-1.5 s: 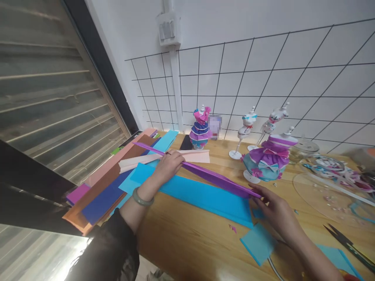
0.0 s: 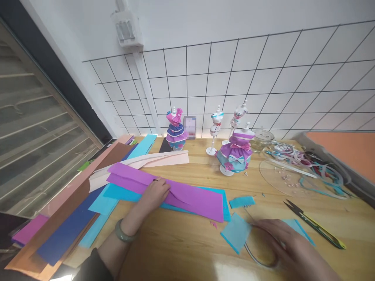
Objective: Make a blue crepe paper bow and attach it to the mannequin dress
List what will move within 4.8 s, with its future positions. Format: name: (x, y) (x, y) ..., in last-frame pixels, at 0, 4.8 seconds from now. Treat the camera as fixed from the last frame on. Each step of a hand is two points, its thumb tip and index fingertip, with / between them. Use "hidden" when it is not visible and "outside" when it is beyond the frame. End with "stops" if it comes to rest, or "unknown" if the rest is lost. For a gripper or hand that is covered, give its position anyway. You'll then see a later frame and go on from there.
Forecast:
purple crepe paper strip: (170, 192) (175, 206)
dark blue crepe paper sheet: (73, 226) (81, 211)
left hand: (168, 189)/(169, 191) (129, 165)/(127, 162)

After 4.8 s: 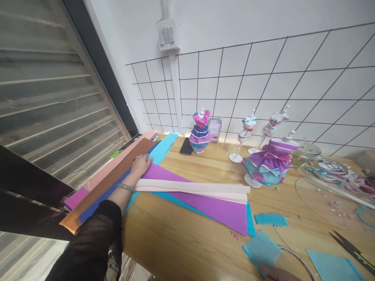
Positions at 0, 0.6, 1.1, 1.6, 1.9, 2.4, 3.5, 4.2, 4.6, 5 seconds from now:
dark blue crepe paper sheet: (111, 191) (120, 174) (116, 144) (185, 189) (197, 220) (208, 252) (199, 177) (196, 199) (195, 203) (189, 214)
left hand: (153, 158)/(150, 155) (144, 156)/(141, 158) (115, 134)/(110, 135) (171, 180)/(171, 182) (201, 212)/(198, 212) (202, 250)/(198, 254) (186, 184)/(199, 184) (198, 197)/(204, 187) (186, 218)/(193, 213) (188, 258)/(188, 244)

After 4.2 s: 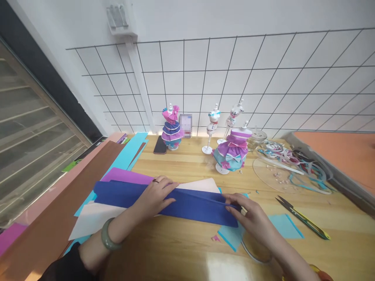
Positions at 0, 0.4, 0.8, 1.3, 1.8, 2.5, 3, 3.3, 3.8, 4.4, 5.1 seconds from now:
dark blue crepe paper sheet: (173, 201) (172, 204) (168, 217) (165, 223) (166, 223) (165, 220) (165, 220) (166, 217) stops
left hand: (175, 198)/(179, 186) (165, 222)/(171, 215) (169, 265)/(169, 250) (167, 262)/(166, 265) (167, 253)/(167, 258) (168, 242)/(168, 249) (168, 240)/(170, 241) (171, 238)/(172, 228) (171, 234)/(171, 223) (169, 231)/(171, 216) (169, 231)/(172, 211)
right hand: (229, 206)/(222, 200) (235, 240)/(229, 240) (237, 271)/(229, 259) (221, 280)/(217, 261) (236, 270)/(232, 270) (238, 257)/(235, 255) (241, 254)/(236, 250) (241, 252)/(235, 249) (241, 250)/(237, 241) (241, 256)/(238, 240) (242, 255)/(244, 238)

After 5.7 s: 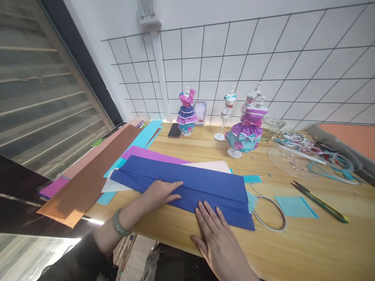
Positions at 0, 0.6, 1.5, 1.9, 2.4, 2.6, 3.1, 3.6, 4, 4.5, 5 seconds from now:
dark blue crepe paper sheet: (182, 186) (189, 190) (187, 190) (184, 191) (182, 188) (178, 186) (177, 186) (178, 184) (176, 183) (178, 183) (177, 173)
left hand: (180, 197)/(183, 183) (131, 183)/(133, 169) (123, 177)/(121, 167) (154, 200)/(157, 182) unknown
right hand: (193, 234)/(195, 210) (193, 239)/(195, 214) (194, 239)/(194, 214) (194, 238)/(194, 213) (205, 241)/(204, 213) (223, 246)/(224, 216) (201, 247)/(205, 213) (226, 250)/(230, 219) (237, 231)/(228, 219) (244, 228)/(230, 219) (233, 202)/(225, 198)

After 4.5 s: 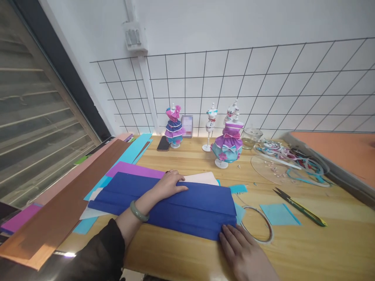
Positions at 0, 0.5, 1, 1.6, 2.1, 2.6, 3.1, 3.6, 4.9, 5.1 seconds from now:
dark blue crepe paper sheet: (166, 201) (164, 189) (162, 181) (163, 181) (168, 182) (170, 184) (172, 183) (168, 183) (165, 183) (163, 182)
left hand: (188, 189)/(184, 182) (183, 170)/(178, 170) (199, 182)/(198, 178) (205, 197)/(206, 192) (191, 203)/(197, 194) (144, 215)/(152, 193) unknown
right hand: (232, 245)/(219, 236) (221, 217)/(213, 212) (215, 202)/(212, 203) (268, 202)/(260, 193) (205, 220)/(205, 199) (207, 225)/(206, 201) (208, 227)/(206, 202) (207, 226)/(206, 201) (207, 222)/(208, 198) (207, 223)/(211, 198)

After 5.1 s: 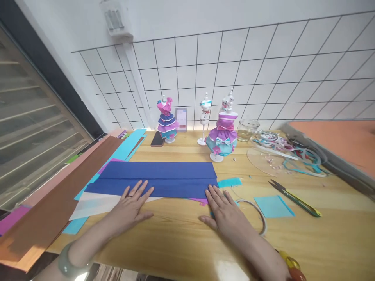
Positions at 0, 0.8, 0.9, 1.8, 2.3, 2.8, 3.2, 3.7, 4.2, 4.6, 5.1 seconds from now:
black and yellow scissors: (296, 199) (296, 199) (296, 199) (277, 190) (230, 189) (229, 192) (223, 191) (222, 191) (222, 191) (222, 191) (219, 193)
left hand: (152, 212)/(154, 188) (207, 189)/(207, 187) (207, 189)/(208, 187) (210, 194)/(212, 184) (210, 189)/(209, 190) stops
right hand: (200, 218)/(205, 192) (208, 205)/(207, 189) (219, 195)/(215, 184) (280, 192)/(275, 188) (234, 192)/(234, 197) (233, 198)/(230, 197) (225, 202)/(221, 195) (225, 201)/(223, 201) (225, 201)/(222, 200) (225, 201)/(220, 199) (221, 201)/(216, 198)

